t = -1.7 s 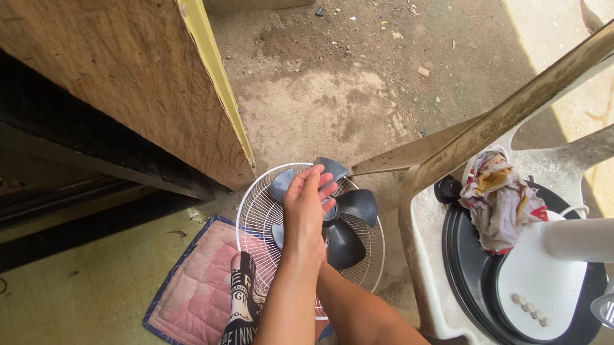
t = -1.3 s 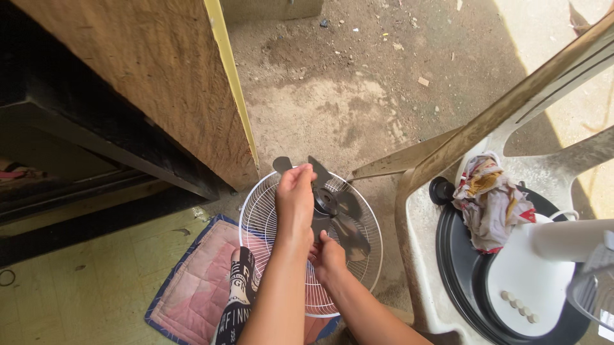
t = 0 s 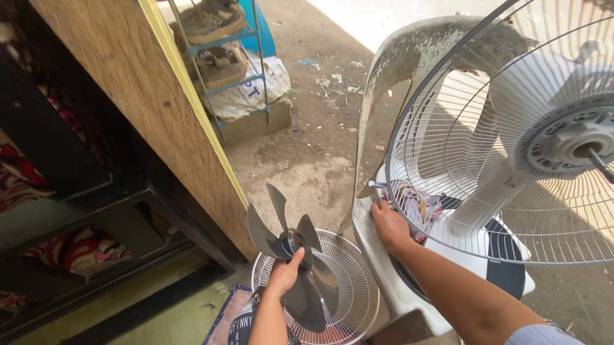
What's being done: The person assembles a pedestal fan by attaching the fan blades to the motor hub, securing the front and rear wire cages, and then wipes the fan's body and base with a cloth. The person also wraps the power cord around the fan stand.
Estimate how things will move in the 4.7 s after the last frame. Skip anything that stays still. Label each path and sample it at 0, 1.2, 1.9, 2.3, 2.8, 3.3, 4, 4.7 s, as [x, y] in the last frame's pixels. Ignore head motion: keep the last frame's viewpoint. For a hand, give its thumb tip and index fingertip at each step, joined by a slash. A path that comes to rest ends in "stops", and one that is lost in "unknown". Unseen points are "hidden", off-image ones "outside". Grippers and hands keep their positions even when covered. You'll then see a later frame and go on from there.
black five-blade fan propeller: [291, 246] [434, 312] outside outside outside [601, 209] [600, 201] [602, 194]
left hand: [302, 250]/[299, 251] outside [604, 307]/[578, 271] [580, 272]/[543, 241] [537, 225]/[511, 214] [531, 221]/[502, 212] [498, 211]/[468, 208] [570, 211]/[530, 164]
right hand: [379, 217]/[375, 211] [563, 312]/[529, 291] outside outside outside outside outside outside

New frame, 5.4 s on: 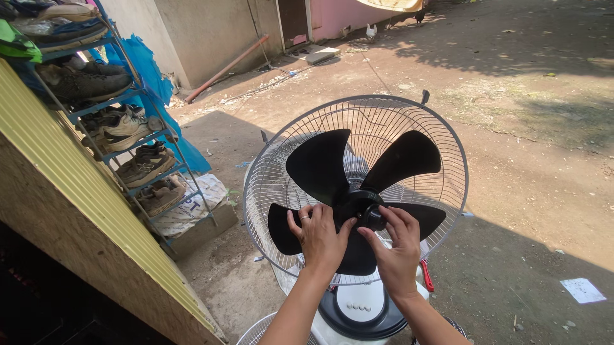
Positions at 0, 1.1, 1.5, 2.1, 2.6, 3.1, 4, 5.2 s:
left hand: [353, 222]/[331, 213] [343, 215]/[335, 213] [343, 214]/[334, 213] [341, 215]/[333, 215] stops
right hand: [361, 231]/[380, 207] [351, 228]/[364, 213] [354, 229]/[366, 208] [354, 229]/[371, 213] [355, 229]/[368, 213] [355, 231]/[365, 212] [360, 237]/[360, 217] [365, 236]/[363, 218]

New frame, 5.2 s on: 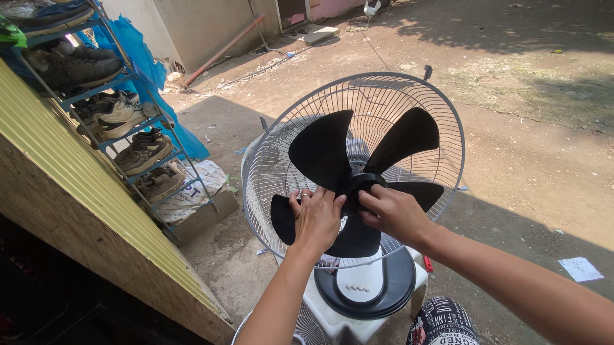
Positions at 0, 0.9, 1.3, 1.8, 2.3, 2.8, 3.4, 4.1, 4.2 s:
left hand: [342, 198]/[334, 197] [340, 195]/[334, 191] [340, 197]/[333, 196] [371, 232]/[302, 179] [374, 242]/[312, 186] [368, 232]/[318, 181] [345, 183]/[318, 157] [334, 188]/[322, 156] [329, 190]/[318, 156]
right hand: [363, 214]/[361, 196] [354, 208]/[365, 192] [363, 213]/[362, 199] [365, 217]/[362, 202] [343, 237]/[342, 235] [379, 196]/[375, 213] [351, 209]/[368, 198] [351, 186]/[355, 169] [356, 189]/[351, 175]

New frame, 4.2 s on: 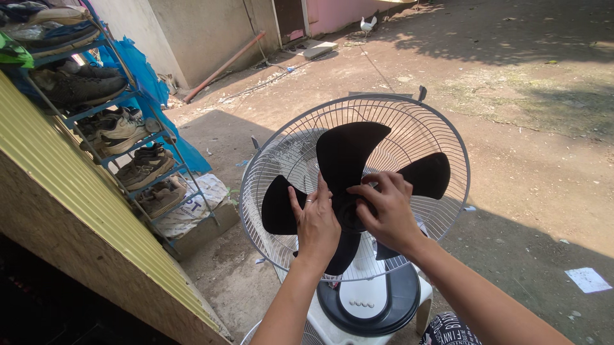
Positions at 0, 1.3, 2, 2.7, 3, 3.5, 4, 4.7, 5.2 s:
black five-blade fan propeller: [355, 203] [379, 188] stops
white wire front fan grille: [286, 336] [286, 336] [286, 336] [286, 336] [207, 332] outside outside [237, 327] [235, 342]
round white grille center cap: hidden hidden [309, 228] [309, 228] [309, 228] [309, 228] [309, 228] [309, 228] [321, 239]
left hand: [329, 206]/[318, 171] [224, 235]/[234, 241] outside [229, 327]/[232, 324] [228, 333]/[231, 332] [223, 337]/[214, 337] [235, 339]/outside [228, 311]/[209, 289] [206, 322]/[190, 289]
right hand: [357, 204]/[352, 190] [345, 255]/[350, 244] outside outside outside outside outside [293, 257]/[297, 239] [302, 264]/[304, 257]

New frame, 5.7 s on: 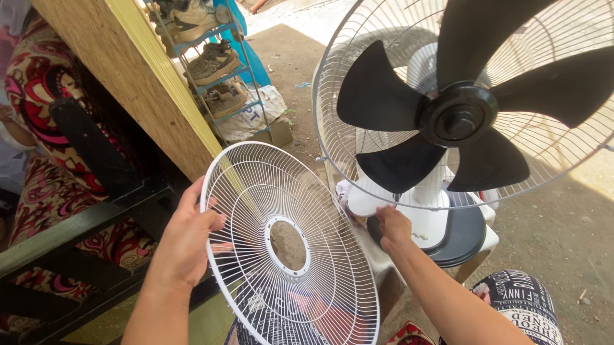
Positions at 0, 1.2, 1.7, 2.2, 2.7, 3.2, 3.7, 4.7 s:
white wire front fan grille: [288, 245] [358, 221] [389, 250] [403, 255] [404, 249] [403, 245] [412, 248] [424, 241]
round white grille center cap: [368, 196] [429, 231] [477, 192] [559, 113] [433, 275] [435, 267] [528, 271] [547, 294]
left hand: [218, 220]/[214, 179] [268, 185]/[283, 191] [269, 182]/[282, 203] [279, 177]/[284, 205] [287, 178]/[282, 213] [290, 174]/[287, 209] [328, 173]/[342, 200] [396, 149]/[403, 194]
right hand: [379, 207]/[382, 207] [475, 195]/[468, 214] [525, 117]/[503, 149] outside [479, 249]/[479, 243] [412, 304]/[474, 249] [547, 331]/[562, 249] [610, 340]/[588, 260]

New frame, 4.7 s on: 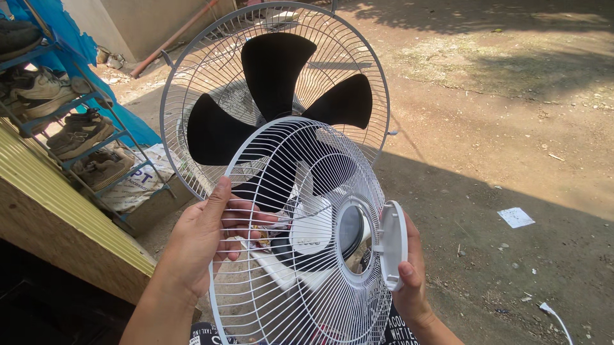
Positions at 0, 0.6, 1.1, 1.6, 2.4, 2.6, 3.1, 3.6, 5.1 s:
white wire front fan grille: [317, 240] [311, 242] [309, 243] [311, 241] [311, 241] [311, 241] [312, 242] [312, 242] [332, 229]
round white grille center cap: [393, 245] [381, 235] [357, 238] [357, 236] [396, 243] [395, 240] [380, 240] [367, 243] [387, 239]
left hand: [224, 175]/[248, 208] [223, 177]/[248, 207] [222, 175]/[247, 209] [224, 178]/[247, 209] [212, 185]/[236, 217] [212, 186]/[235, 218] [213, 186]/[237, 218] [215, 185]/[238, 216] [199, 254]/[241, 256]
right hand: [403, 260]/[399, 212] [371, 244]/[396, 210] [342, 240]/[376, 208] [342, 230]/[379, 209] [393, 261]/[417, 202] [395, 259]/[413, 200] [381, 270]/[379, 204] [356, 273]/[367, 209] [357, 266]/[393, 211]

